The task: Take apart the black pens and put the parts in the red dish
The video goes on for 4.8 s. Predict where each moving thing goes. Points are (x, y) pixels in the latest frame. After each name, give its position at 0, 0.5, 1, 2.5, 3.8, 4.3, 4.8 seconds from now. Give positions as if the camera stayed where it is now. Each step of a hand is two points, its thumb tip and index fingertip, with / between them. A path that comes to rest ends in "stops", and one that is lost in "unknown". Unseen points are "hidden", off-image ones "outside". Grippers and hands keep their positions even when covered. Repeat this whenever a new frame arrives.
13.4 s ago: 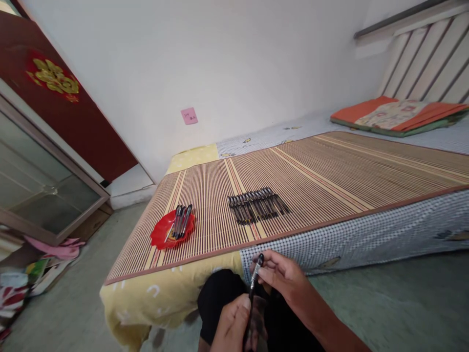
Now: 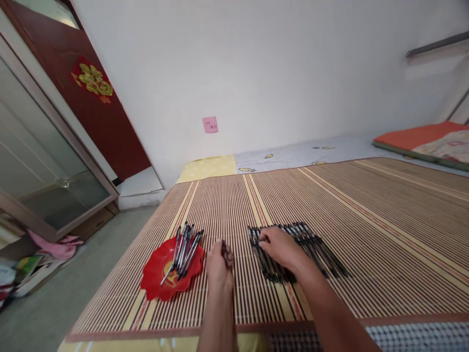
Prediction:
black pen: (260, 256) (258, 253) (240, 257) (228, 255) (237, 254) (252, 256) (255, 255)
left hand: (221, 233)/(222, 244) (231, 234)/(228, 243) (237, 236)/(234, 241) (230, 234)/(230, 239) (250, 254)/(247, 253) (260, 263)/(254, 256) (261, 260)/(255, 257)
right hand: (263, 242)/(262, 245) (257, 254)/(259, 253) (239, 256)/(246, 258) (262, 243)/(257, 246) (263, 253)/(263, 260) (263, 241)/(256, 242) (261, 247)/(255, 251)

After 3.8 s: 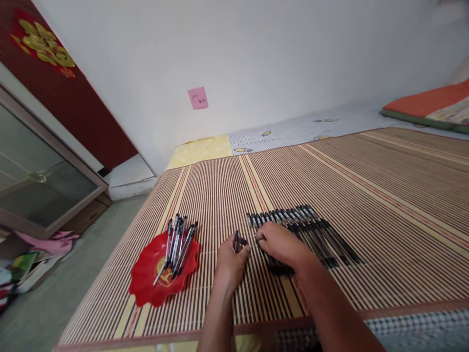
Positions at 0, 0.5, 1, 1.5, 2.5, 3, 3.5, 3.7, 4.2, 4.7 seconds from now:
black pen: (236, 248) (252, 247) (255, 246) (246, 247) (219, 252) (222, 250) (224, 253) (224, 252) (224, 253) (225, 246)
left hand: (250, 246)/(247, 246) (262, 253)/(254, 246) (262, 250)/(255, 247) (247, 251)/(248, 250) (238, 238)/(235, 234) (243, 240)/(239, 236) (242, 239)/(239, 235) (244, 240)/(238, 234) (244, 240)/(238, 234) (241, 235)/(240, 237)
right hand: (264, 243)/(264, 250) (264, 230)/(256, 231) (261, 236)/(255, 240) (259, 231)/(252, 232) (246, 228)/(245, 229) (246, 215)/(244, 216) (244, 220)/(241, 219) (243, 222)/(242, 219) (241, 227)/(242, 224) (246, 218)/(246, 216)

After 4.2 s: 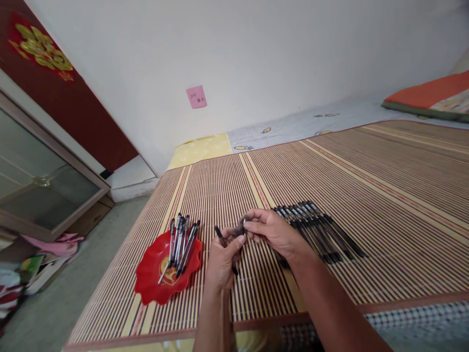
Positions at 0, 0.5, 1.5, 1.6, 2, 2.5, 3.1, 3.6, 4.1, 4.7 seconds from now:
black pen: (226, 250) (228, 244) (243, 246) (243, 246) (247, 246) (242, 246) (242, 242) (240, 237) (240, 233) (241, 237)
pen refill with tip: hidden (249, 230) (268, 202) (269, 201) (255, 216) hidden hidden hidden hidden hidden
left hand: (247, 237)/(240, 231) (244, 232)/(243, 234) (257, 238)/(261, 247) (258, 238)/(261, 247) (261, 241)/(261, 243) (245, 236)/(245, 232) (245, 235)/(246, 232) (244, 231)/(247, 235) (244, 227)/(247, 228) (243, 232)/(247, 238)
right hand: (244, 224)/(244, 221) (248, 215)/(248, 213) (274, 192)/(274, 191) (274, 192)/(273, 191) (258, 202)/(256, 200) (244, 219)/(240, 214) (242, 224)/(240, 223) (237, 216)/(241, 226) (235, 214)/(237, 222) (236, 213)/(230, 223)

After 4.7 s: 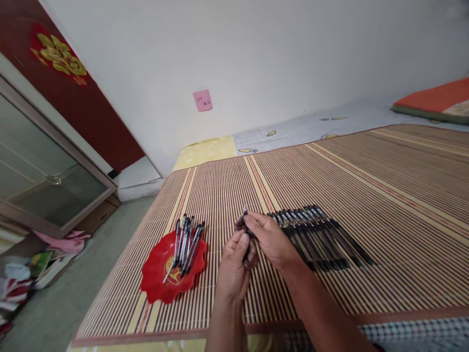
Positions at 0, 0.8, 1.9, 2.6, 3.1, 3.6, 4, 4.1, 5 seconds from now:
black pen: (247, 240) (251, 238) (256, 240) (256, 239) (256, 239) (256, 234) (233, 229) (229, 230) (230, 231)
left hand: (248, 234)/(252, 240) (253, 235)/(256, 246) (259, 236)/(261, 247) (259, 236)/(259, 247) (259, 236)/(260, 248) (262, 234)/(263, 236) (240, 228)/(241, 229) (236, 228)/(236, 229) (231, 226)/(235, 231)
right hand: (242, 215)/(235, 225) (257, 205)/(245, 206) (258, 209)/(256, 209) (260, 209)/(254, 206) (258, 210)/(254, 210) (258, 210)/(257, 212) (268, 209)/(256, 204) (269, 218)/(257, 213) (250, 236)/(246, 238)

